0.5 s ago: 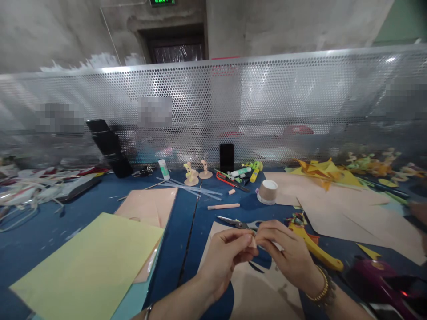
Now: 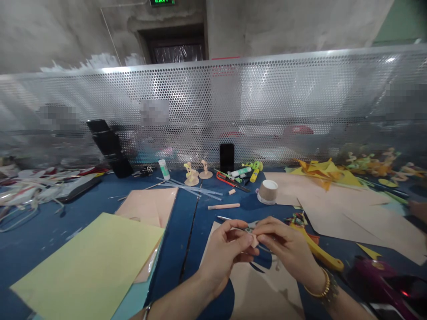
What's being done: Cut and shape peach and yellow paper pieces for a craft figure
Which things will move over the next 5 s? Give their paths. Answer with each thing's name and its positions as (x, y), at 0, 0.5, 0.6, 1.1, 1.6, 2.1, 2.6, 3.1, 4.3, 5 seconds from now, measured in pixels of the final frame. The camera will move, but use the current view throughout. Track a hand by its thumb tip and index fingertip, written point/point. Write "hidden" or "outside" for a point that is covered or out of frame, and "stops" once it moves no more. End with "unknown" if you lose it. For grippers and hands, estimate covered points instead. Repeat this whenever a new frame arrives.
left hand: (255, 234)/(247, 228) (256, 236)/(250, 234) (257, 237)/(251, 236) (252, 230)/(252, 229) (252, 233)/(252, 234) (255, 233)/(255, 231) (255, 234)/(252, 233) (258, 235)/(255, 234) (257, 237)/(250, 231) (259, 237)/(258, 235)
right hand: (258, 234)/(252, 236) (258, 239)/(254, 239) (258, 239)/(255, 240) (261, 235)/(260, 239) (259, 240)/(259, 243) (264, 237)/(260, 237) (260, 240)/(258, 238) (262, 239)/(260, 242) (261, 238)/(257, 237) (262, 237)/(261, 242)

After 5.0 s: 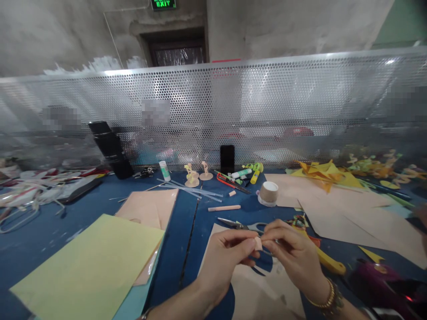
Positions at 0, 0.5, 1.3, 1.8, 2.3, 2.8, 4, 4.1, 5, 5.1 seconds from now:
left hand: (259, 240)/(259, 237) (260, 243)/(254, 237) (258, 243)/(257, 241) (257, 245)/(257, 242) (263, 250)/(260, 243) (259, 242)/(259, 239) (264, 255)/(256, 244) (262, 250)/(259, 243) (261, 241)/(258, 240) (261, 242)/(258, 238)

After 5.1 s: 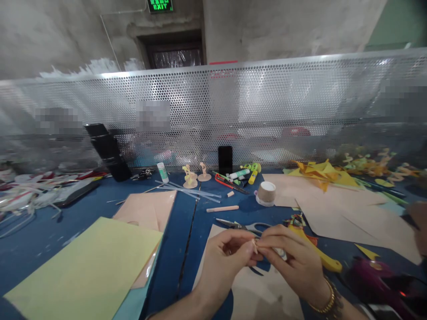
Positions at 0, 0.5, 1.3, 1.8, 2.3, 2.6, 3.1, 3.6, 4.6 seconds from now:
left hand: (257, 241)/(255, 238) (254, 242)/(256, 239) (253, 246)/(253, 247) (256, 243)/(249, 239) (256, 244)/(253, 240) (252, 245)/(251, 243) (249, 248)/(253, 250) (251, 247)/(252, 241) (256, 244)/(259, 241)

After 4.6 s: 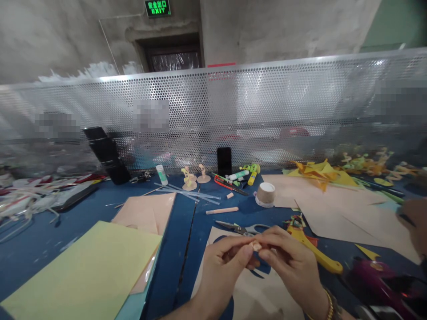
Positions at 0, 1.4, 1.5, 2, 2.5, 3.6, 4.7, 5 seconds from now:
left hand: (255, 246)/(258, 243) (253, 249)/(256, 243) (253, 249)/(256, 242) (254, 246)/(257, 241) (255, 246)/(258, 242) (251, 244)/(253, 250) (254, 245)/(253, 252) (252, 238)/(251, 235)

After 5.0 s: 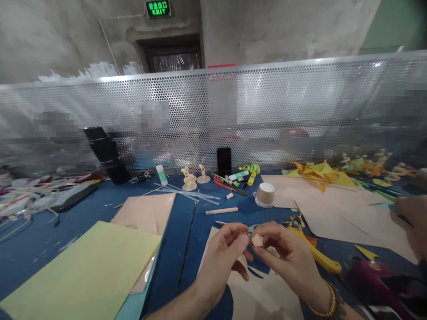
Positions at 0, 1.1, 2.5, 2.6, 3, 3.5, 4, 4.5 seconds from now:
small folded peach paper piece: (257, 240) (252, 241) (257, 246) (257, 246) (253, 240) (257, 247) (256, 250) (258, 240)
left hand: (252, 238)/(251, 235) (255, 245)/(254, 236) (255, 241)/(263, 246) (255, 240)/(263, 245) (255, 243)/(254, 236) (255, 246)/(256, 242) (255, 248)/(254, 249) (257, 251)/(249, 241)
right hand: (255, 246)/(255, 239) (256, 242)/(254, 238) (258, 249)/(256, 246) (258, 248)/(256, 246) (260, 249)/(260, 243) (260, 244)/(258, 247) (259, 246)/(258, 248) (263, 239)/(262, 246)

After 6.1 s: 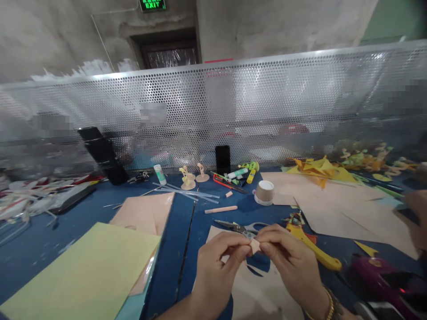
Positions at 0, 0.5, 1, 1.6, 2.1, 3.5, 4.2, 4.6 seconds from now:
small folded peach paper piece: (255, 246) (257, 240) (256, 251) (256, 249) (252, 249) (254, 253) (249, 232) (253, 240)
left hand: (248, 244)/(253, 248) (248, 247)/(247, 240) (251, 252)/(256, 248) (257, 247)/(253, 244) (254, 255)/(250, 234) (252, 259)/(256, 250) (244, 233)/(245, 229) (253, 241)/(251, 235)
right hand: (260, 241)/(257, 249) (263, 242)/(262, 250) (261, 245)/(258, 249) (264, 244)/(259, 248) (267, 241)/(262, 238) (257, 259)/(259, 256) (259, 240)/(255, 236) (259, 238)/(255, 238)

